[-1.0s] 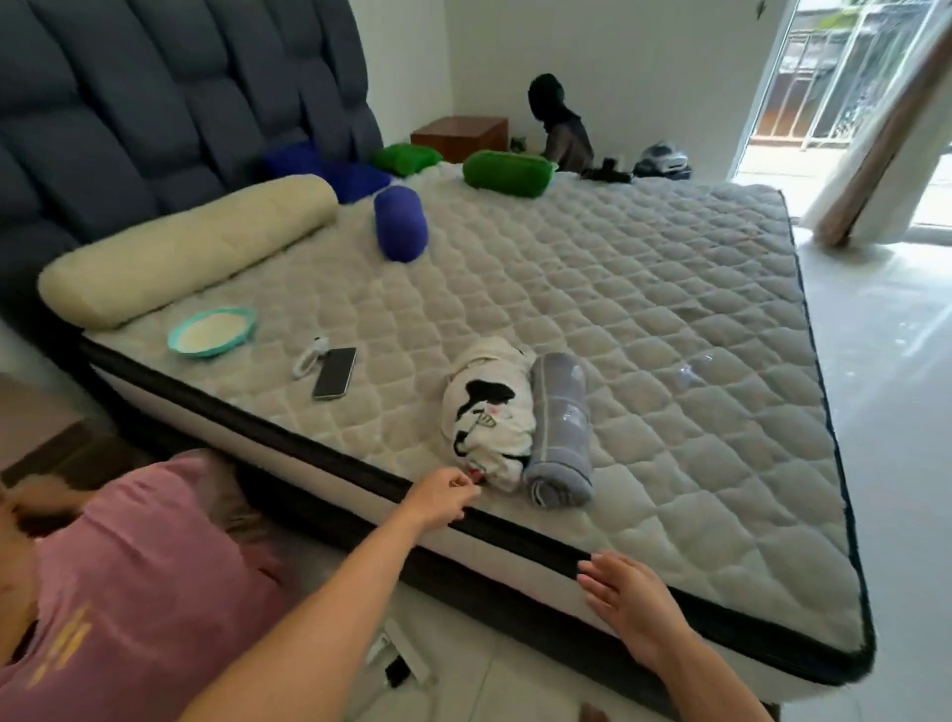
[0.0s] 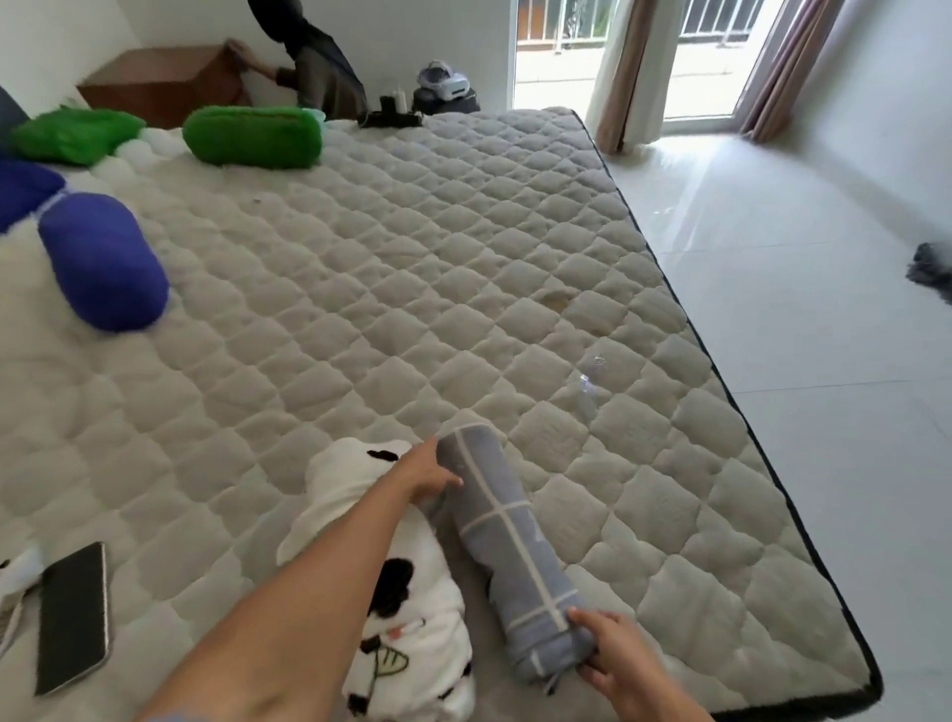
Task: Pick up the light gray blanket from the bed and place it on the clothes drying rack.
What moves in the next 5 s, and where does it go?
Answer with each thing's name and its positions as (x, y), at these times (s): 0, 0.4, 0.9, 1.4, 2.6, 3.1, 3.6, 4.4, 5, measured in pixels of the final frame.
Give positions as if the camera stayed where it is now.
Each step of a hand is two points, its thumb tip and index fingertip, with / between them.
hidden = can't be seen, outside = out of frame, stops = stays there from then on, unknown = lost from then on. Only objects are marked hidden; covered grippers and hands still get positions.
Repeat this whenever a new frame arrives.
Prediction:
rolled light gray checked blanket: (510, 548) (506, 552) (526, 582) outside hidden hidden hidden hidden hidden
left hand: (461, 481)/(442, 441) (461, 469)/(449, 438) (440, 474)/(417, 494) outside unknown
right hand: (561, 621)/(569, 623) (554, 621)/(561, 618) (608, 613)/(607, 608) outside unknown

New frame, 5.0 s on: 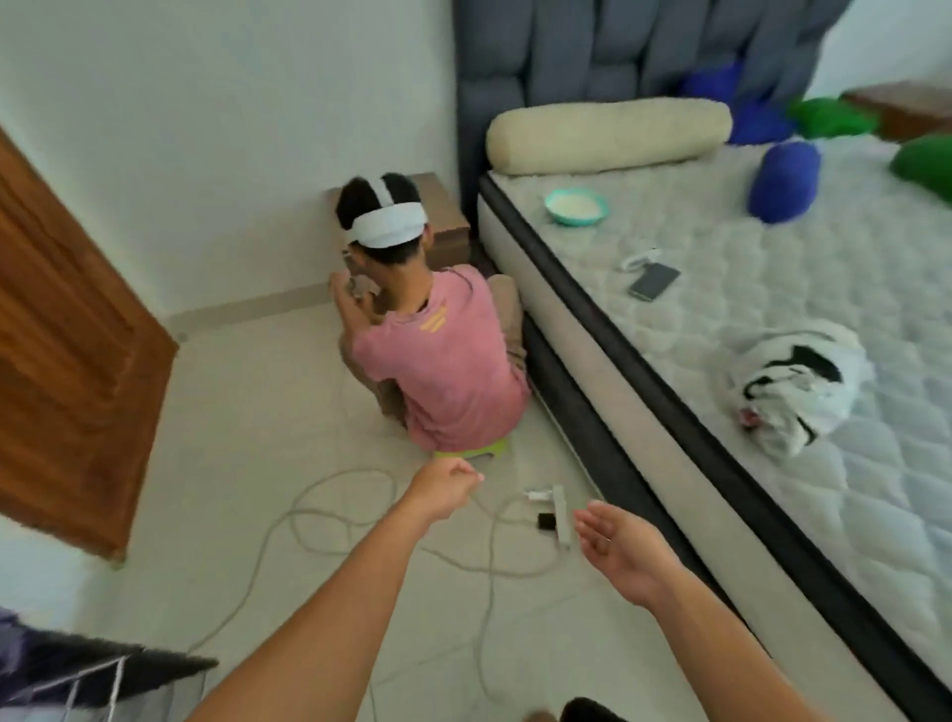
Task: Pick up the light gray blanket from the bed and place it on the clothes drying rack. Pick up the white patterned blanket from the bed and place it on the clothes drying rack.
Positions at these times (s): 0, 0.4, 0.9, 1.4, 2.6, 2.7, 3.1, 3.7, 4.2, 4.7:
rolled white cow-patterned blanket: (800, 384) (800, 384) (793, 388) (795, 400) (556, 513) (513, 589) outside outside outside outside
left hand: (480, 480)/(476, 489) (717, 418)/(706, 422) (814, 346)/(795, 326) (852, 356)/(811, 331) (543, 532)/(524, 525) (481, 628)/(458, 617) outside outside outside outside
right hand: (585, 510)/(580, 508) (807, 506)/(790, 502) (816, 398)/(779, 410) (832, 418)/(823, 424) (671, 516)/(653, 506) (624, 578)/(609, 571) outside outside outside outside

